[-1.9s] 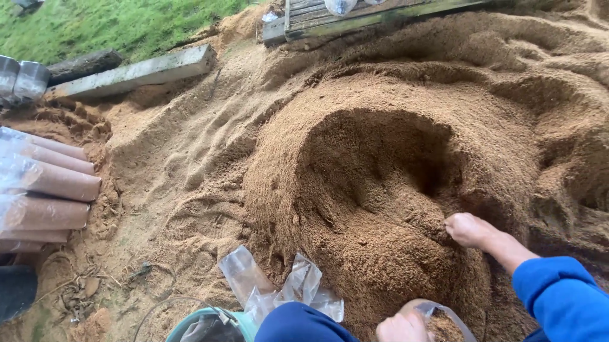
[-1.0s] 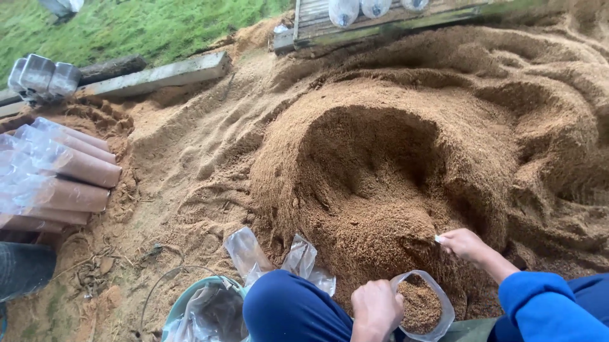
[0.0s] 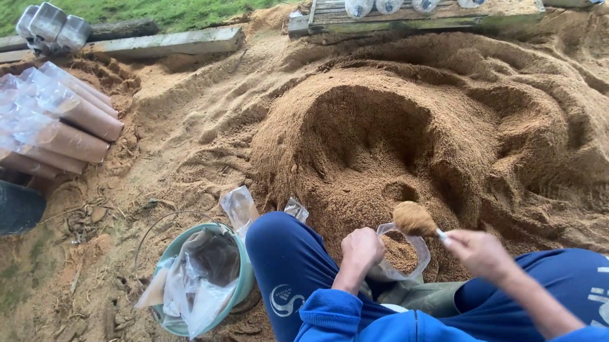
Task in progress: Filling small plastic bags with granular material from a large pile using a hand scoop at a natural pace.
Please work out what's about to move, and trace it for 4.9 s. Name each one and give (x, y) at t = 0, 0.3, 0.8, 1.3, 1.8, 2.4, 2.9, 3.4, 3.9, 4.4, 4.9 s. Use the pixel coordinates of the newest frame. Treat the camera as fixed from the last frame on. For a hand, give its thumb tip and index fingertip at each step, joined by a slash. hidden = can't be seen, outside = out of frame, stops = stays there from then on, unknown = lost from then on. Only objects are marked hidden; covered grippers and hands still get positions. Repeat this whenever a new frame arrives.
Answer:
white plastic scoop: (422, 223) (414, 228) (419, 239) (429, 220) (406, 209) (427, 209) (410, 241) (393, 262) (400, 253) (398, 249) (407, 245)
left hand: (375, 242)/(370, 249) (376, 239)/(368, 248) (375, 234)/(364, 245) (379, 230)/(365, 234) (385, 227)/(380, 233) (374, 234)/(364, 243) (372, 239)/(366, 247) (374, 247)/(369, 249) stops
right hand: (449, 242)/(444, 248) (450, 247)/(450, 249) (450, 249)/(450, 253) (447, 223)/(442, 235) (422, 221)/(418, 226) (455, 222)/(446, 224) (443, 260)/(442, 258) (405, 274)/(409, 285) (418, 268)/(418, 264) (414, 263)/(417, 269) (427, 264)/(430, 266)

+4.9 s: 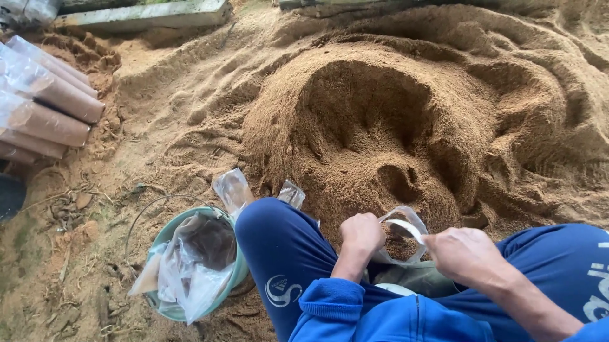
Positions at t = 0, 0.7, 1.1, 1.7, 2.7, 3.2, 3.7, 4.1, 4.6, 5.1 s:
white plastic scoop: (408, 229) (400, 249) (442, 190) (403, 187) (422, 186) (417, 226) (399, 244) (400, 247) (396, 234) (397, 246)
right hand: (429, 246)/(431, 249) (426, 262)/(418, 264) (470, 198)/(463, 205) (406, 191)/(404, 194) (455, 198)/(446, 196) (445, 249)/(435, 236) (419, 259)/(418, 259) (419, 262)/(417, 259) (419, 246)/(420, 249) (414, 266)/(415, 270)

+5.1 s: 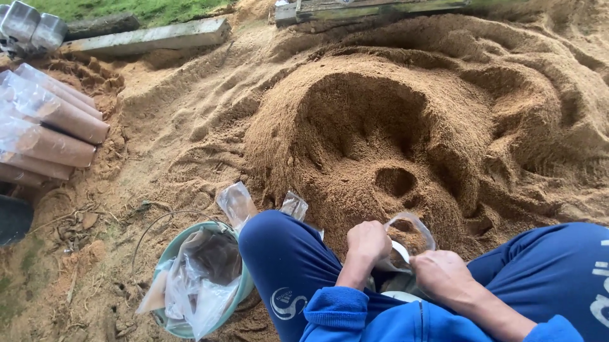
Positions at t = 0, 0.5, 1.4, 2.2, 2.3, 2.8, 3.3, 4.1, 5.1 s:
white plastic scoop: (401, 251) (408, 236) (436, 193) (399, 200) (397, 197) (422, 195) (428, 218) (399, 255) (411, 235)
left hand: (380, 240)/(374, 243) (380, 242)/(374, 242) (382, 234)/(372, 243) (383, 227)/(374, 236) (382, 227)/(375, 236) (381, 231)/(371, 240) (379, 231)/(371, 242) (376, 243)/(369, 246) (374, 242)/(369, 246)
right hand: (418, 270)/(420, 274) (430, 255)/(429, 258) (463, 203)/(457, 211) (418, 209)/(414, 209) (420, 207)/(415, 208) (450, 205)/(443, 204) (461, 231)/(450, 233) (420, 274)/(421, 277) (429, 258)/(432, 261)

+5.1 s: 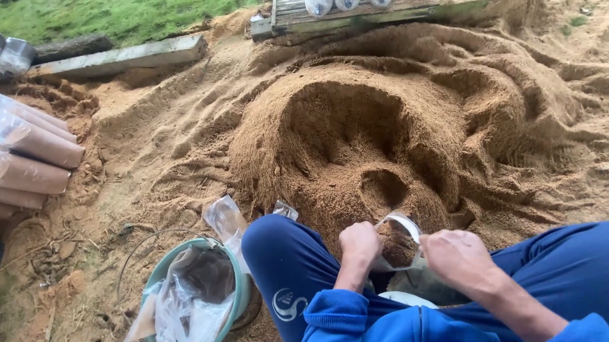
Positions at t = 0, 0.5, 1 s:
white plastic scoop: (406, 226) (406, 244) (404, 212)
right hand: (425, 247)/(428, 250) (435, 261)/(438, 262) (416, 241)/(425, 242)

